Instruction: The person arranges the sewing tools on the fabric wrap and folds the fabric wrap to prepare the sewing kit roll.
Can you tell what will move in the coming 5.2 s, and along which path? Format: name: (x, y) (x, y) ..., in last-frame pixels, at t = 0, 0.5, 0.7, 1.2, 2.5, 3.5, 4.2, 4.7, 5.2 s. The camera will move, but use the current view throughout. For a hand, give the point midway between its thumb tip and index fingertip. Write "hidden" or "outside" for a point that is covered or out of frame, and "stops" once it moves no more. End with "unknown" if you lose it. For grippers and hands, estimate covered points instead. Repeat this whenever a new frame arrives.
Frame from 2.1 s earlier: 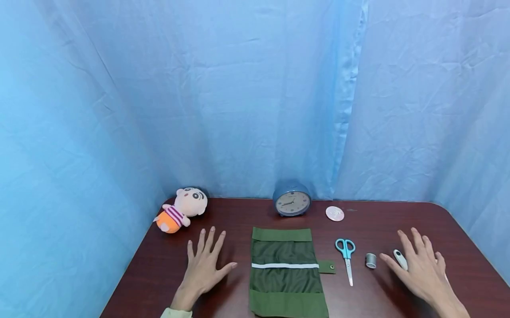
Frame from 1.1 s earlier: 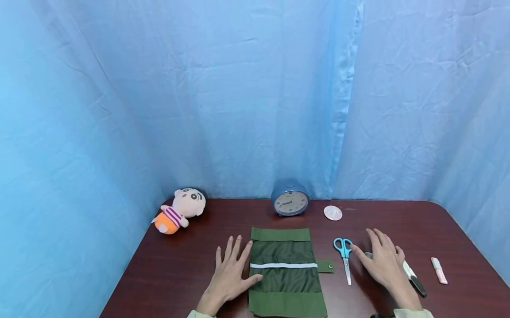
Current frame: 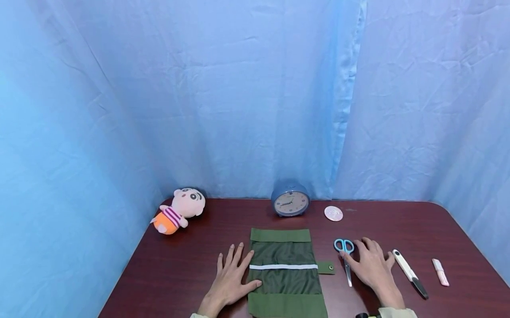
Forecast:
blue-handled scissors: (346, 259) (346, 258) (346, 258) (346, 258) (344, 255) (332, 249) (308, 244) (293, 244) (282, 243)
right hand: (350, 245) (350, 245) (350, 245) (349, 244) (344, 241) (333, 233) (311, 229) (296, 229) (285, 229)

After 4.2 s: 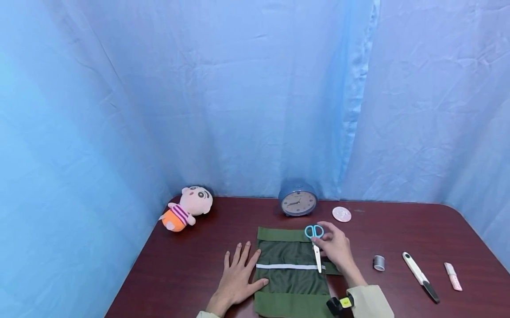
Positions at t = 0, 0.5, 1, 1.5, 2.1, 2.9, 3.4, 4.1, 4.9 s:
blue-handled scissors: (316, 245) (300, 244) (289, 243) (282, 241) (278, 242) (278, 247) (278, 254) (278, 260) (279, 264)
right hand: (318, 230) (303, 229) (293, 228) (286, 226) (282, 228) (282, 234) (281, 241) (282, 247) (282, 250)

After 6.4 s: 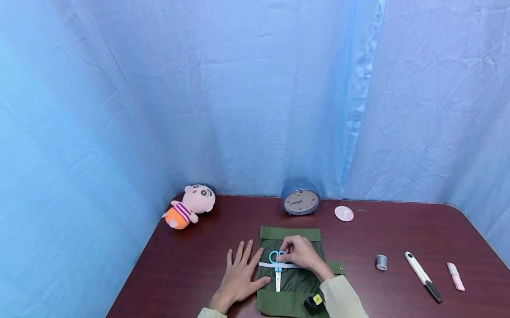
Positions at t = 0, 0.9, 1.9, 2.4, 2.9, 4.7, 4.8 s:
right hand: (283, 254) (285, 247) (315, 241) (334, 241) (363, 242) (386, 253) (384, 255)

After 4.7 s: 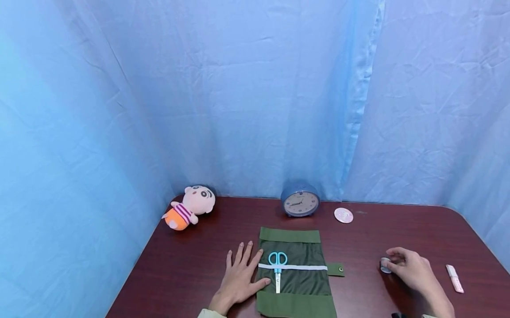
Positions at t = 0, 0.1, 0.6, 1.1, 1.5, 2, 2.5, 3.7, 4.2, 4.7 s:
gray thread spool: (386, 265) (385, 264) (381, 263) (381, 263) (381, 262) (367, 255) (348, 251) (313, 250) (307, 251) (302, 253)
right hand: (385, 255) (384, 257) (380, 259) (381, 259) (377, 257) (366, 251) (347, 247) (312, 246) (307, 247) (303, 249)

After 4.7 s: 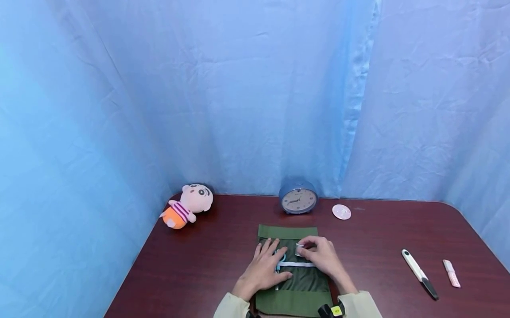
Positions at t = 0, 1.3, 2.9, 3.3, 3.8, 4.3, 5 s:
gray thread spool: (300, 250) (292, 256) stops
right hand: (301, 247) (293, 253) stops

